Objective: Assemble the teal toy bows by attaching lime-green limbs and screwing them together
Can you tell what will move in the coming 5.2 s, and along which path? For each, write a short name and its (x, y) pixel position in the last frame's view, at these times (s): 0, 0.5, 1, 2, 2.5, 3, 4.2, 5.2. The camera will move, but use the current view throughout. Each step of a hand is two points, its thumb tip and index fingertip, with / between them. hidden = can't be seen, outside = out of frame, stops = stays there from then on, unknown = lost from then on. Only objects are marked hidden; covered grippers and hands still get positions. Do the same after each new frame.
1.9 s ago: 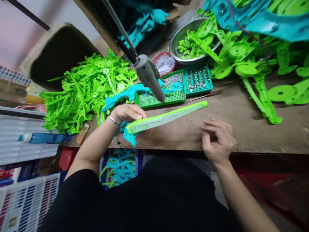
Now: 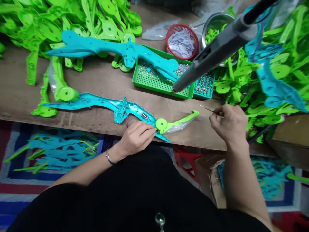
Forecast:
lime-green limb with clear blade: (177, 124) (175, 123) (166, 122) (166, 122) (177, 120) (177, 122) (179, 122) (176, 124)
small thin screwdriver: (213, 111) (191, 123) (176, 122) (150, 122) (144, 128) (143, 130) hidden (148, 128)
left hand: (155, 135)/(159, 132) (163, 140)/(165, 130) (161, 137)/(165, 130) (153, 126)/(152, 108) (154, 130)/(149, 128) (148, 132)/(145, 130) (155, 130)/(153, 132) (150, 131)/(144, 117)
right hand: (214, 112)/(214, 114) (184, 124)/(182, 124) (172, 124)/(172, 124) (150, 124)/(145, 115) (160, 115)/(158, 114) (160, 113)/(159, 115) (158, 114)/(159, 117) (152, 129)/(150, 129)

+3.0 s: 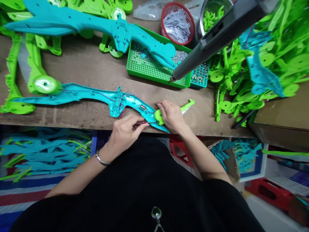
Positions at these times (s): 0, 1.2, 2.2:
small thin screwdriver: (142, 122) hidden (148, 120)
left hand: (147, 124)/(144, 122) (155, 121)/(153, 124) (150, 123)/(143, 108)
right hand: (158, 104)/(156, 106) (156, 104)/(157, 108) (152, 121)/(149, 120)

